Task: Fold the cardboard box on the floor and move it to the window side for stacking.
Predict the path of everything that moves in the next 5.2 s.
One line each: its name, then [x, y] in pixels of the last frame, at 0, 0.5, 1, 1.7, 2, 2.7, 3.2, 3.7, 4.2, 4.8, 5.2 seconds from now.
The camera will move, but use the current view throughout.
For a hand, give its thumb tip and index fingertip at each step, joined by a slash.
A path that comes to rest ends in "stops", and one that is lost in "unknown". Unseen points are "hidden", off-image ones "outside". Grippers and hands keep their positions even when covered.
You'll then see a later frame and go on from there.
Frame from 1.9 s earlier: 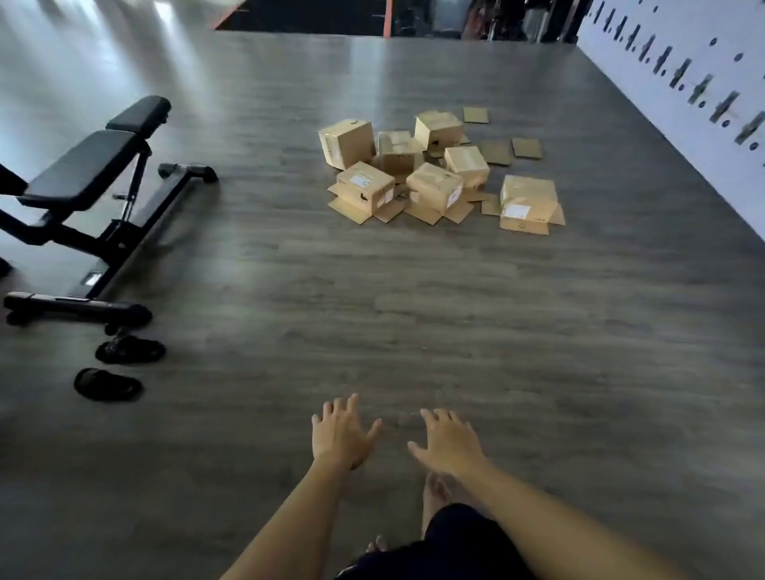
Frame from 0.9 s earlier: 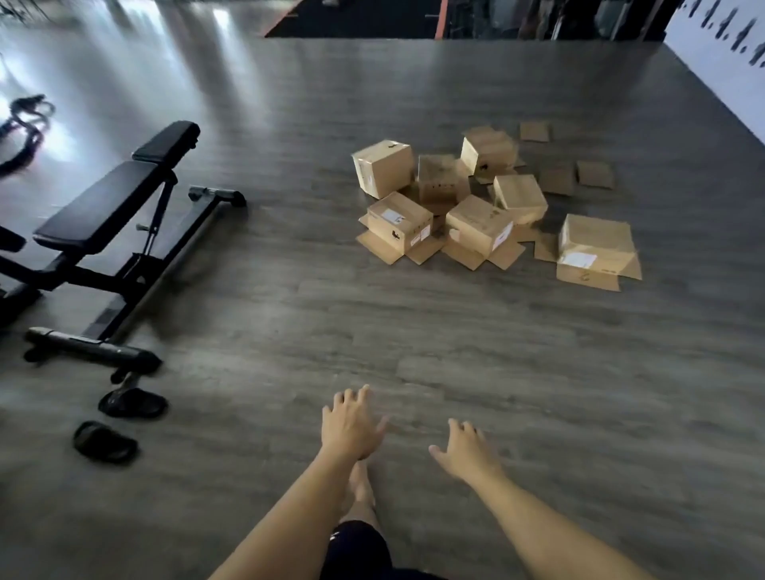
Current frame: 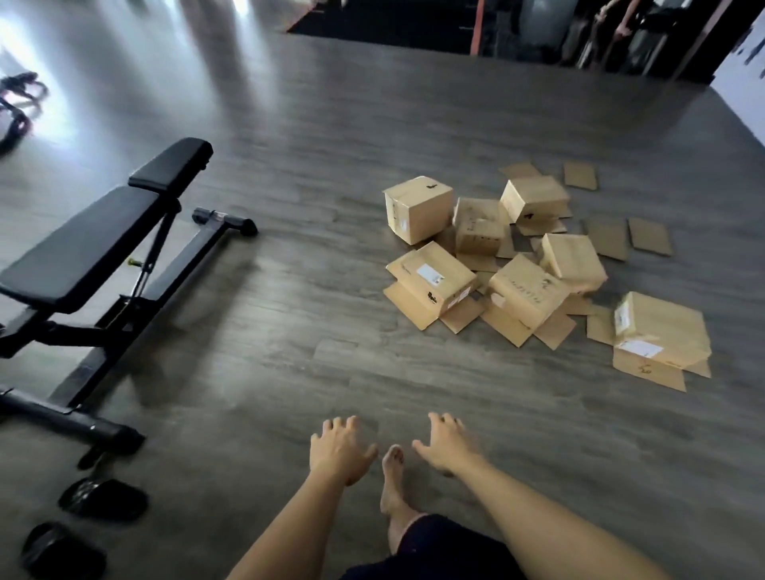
left hand: [374, 435]/[352, 412] [322, 310]/[303, 308] [290, 212]/[276, 212] [280, 129]/[267, 131] [279, 112]/[269, 115] [297, 67]/[292, 69] [324, 45]/[319, 49] [375, 31]/[375, 35] [430, 30]/[432, 34] [485, 34]/[490, 39] [510, 38]/[517, 45]
right hand: [410, 432]/[429, 409] [343, 307]/[359, 298] [319, 211]/[338, 212] [301, 133]/[314, 136] [296, 117]/[307, 120] [312, 68]/[322, 74] [338, 43]/[348, 50] [387, 35]/[396, 43] [439, 37]/[447, 47] [486, 40]/[490, 51] [505, 48]/[506, 59]

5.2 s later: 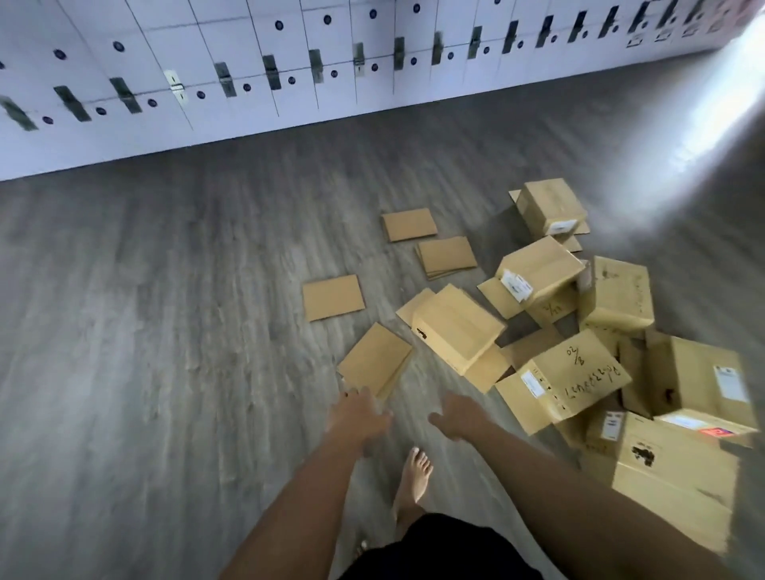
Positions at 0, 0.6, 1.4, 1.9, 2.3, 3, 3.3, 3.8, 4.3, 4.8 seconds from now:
brown PICO cardboard box: [457, 328] [457, 328] [457, 328] [457, 328] [457, 331] [457, 308] [468, 284] [466, 307] [463, 313] [463, 315]
left hand: [388, 404]/[368, 389] [420, 299]/[404, 287] [422, 274]/[417, 267] [434, 305]/[431, 291] [444, 304]/[436, 303] [444, 283]/[438, 282] [442, 267]/[442, 261] [439, 297]/[437, 284] [439, 304]/[434, 298] [451, 290]/[447, 281]
right hand: [431, 406]/[447, 394] [463, 315]/[476, 320] [450, 301]/[462, 311] [461, 328]/[477, 334] [476, 332]/[490, 342] [479, 316]/[491, 327] [481, 302]/[506, 306] [473, 324]/[495, 326] [463, 331]/[485, 336] [485, 318]/[497, 328]

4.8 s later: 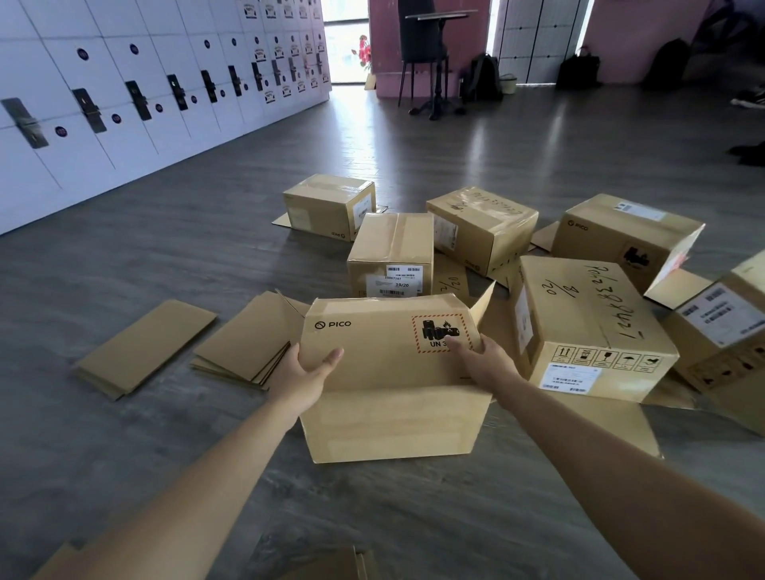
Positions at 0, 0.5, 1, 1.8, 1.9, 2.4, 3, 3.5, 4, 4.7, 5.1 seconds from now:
brown PICO cardboard box: [392, 378] [387, 307] [389, 370] [394, 380] [393, 380] [394, 387] [395, 402] [402, 422] [397, 405] stops
left hand: [340, 341]/[309, 341] [332, 351]/[294, 319] [323, 418]/[314, 419] [355, 369]/[326, 336] [356, 356]/[333, 343] [385, 450]/[370, 399] [406, 482]/[387, 424] [416, 510]/[396, 452] [408, 512]/[399, 442] [406, 502]/[384, 428] [320, 415]/[279, 378]
right hand: [446, 335]/[469, 339] [443, 353]/[473, 318] [447, 442]/[471, 399] [432, 383]/[458, 336] [424, 366]/[447, 326] [415, 410]/[427, 378] [413, 446]/[430, 416] [396, 399]/[409, 361] [392, 359]/[404, 313] [415, 377]/[420, 334] [418, 405]/[420, 355]

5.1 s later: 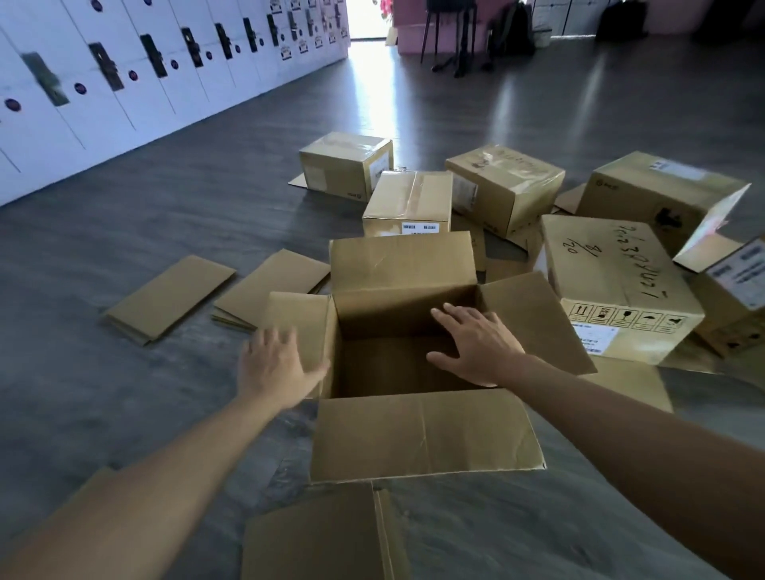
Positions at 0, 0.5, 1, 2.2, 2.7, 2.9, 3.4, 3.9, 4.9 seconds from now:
brown PICO cardboard box: [409, 353] [413, 357] [425, 361] [415, 359] [410, 356] [407, 348] [411, 345] [406, 342] [408, 354]
left hand: [331, 358]/[292, 322] [334, 286]/[325, 296] [427, 421]/[388, 355] [404, 399]/[370, 348] [405, 367]/[369, 345] [401, 320]/[367, 339] [393, 339]/[371, 307] [379, 323]/[349, 295] [374, 308]/[349, 281]
right hand: [428, 353]/[431, 306] [419, 406]/[422, 353] [449, 383]/[458, 334] [433, 459]/[438, 369] [455, 464]/[430, 375] [446, 392]/[438, 334] [427, 325]/[453, 285] [431, 338]/[452, 308] [422, 337]/[445, 312]

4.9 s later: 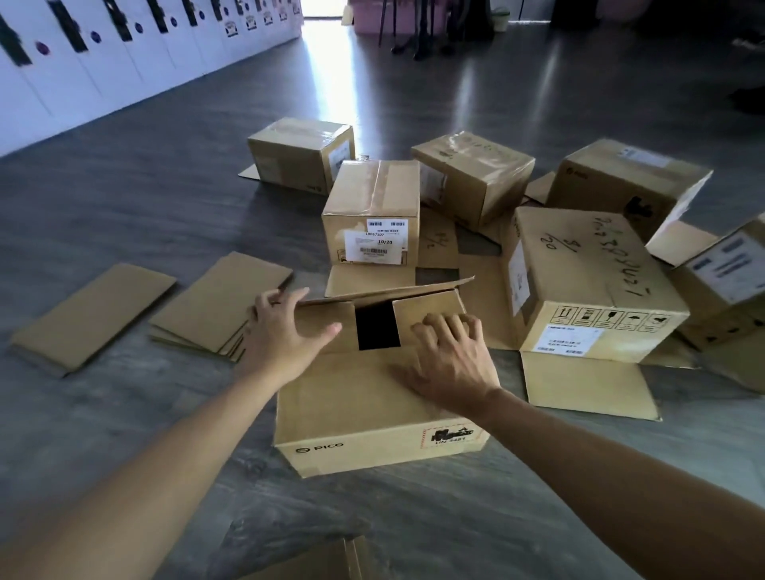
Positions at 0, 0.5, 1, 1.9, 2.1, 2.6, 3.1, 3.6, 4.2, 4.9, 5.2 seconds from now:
brown PICO cardboard box: [380, 377] [385, 378] [383, 377] [395, 387] [387, 339] [391, 162] hidden hidden hidden hidden outside
left hand: [337, 327]/[306, 295] [353, 385]/[329, 341] [333, 356]/[309, 347] [311, 358]/[288, 391] [296, 315]/[281, 351] [262, 114]/[259, 179] unknown
right hand: [396, 359]/[420, 327] [412, 363]/[423, 322] [429, 341]/[446, 318] [446, 334]/[479, 352] [448, 292]/[479, 308] [511, 90]/[520, 144] unknown

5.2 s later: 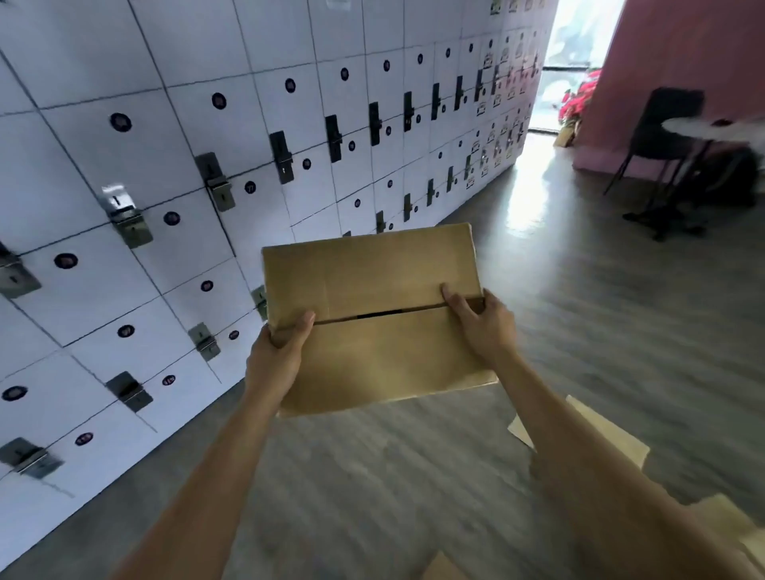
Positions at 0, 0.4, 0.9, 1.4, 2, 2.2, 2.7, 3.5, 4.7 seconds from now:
brown PICO cardboard box: [377, 318] [436, 235] [463, 158] [467, 124] [496, 106] [485, 102] [496, 89] [527, 72] [560, 60]
left hand: [310, 302]/[294, 312] [390, 211]/[379, 225] [430, 140]/[418, 157] [447, 110]/[437, 121] [477, 90]/[468, 100] [469, 90]/[459, 103] [482, 80]/[476, 88] [514, 66]/[507, 72] [550, 55]/[545, 60]
right hand: [446, 278]/[458, 289] [490, 212]/[505, 231] [501, 140]/[509, 157] [496, 112]/[506, 127] [517, 97]/[524, 108] [506, 91]/[513, 100] [514, 83]/[522, 93] [542, 65]/[549, 72] [573, 54]/[575, 60]

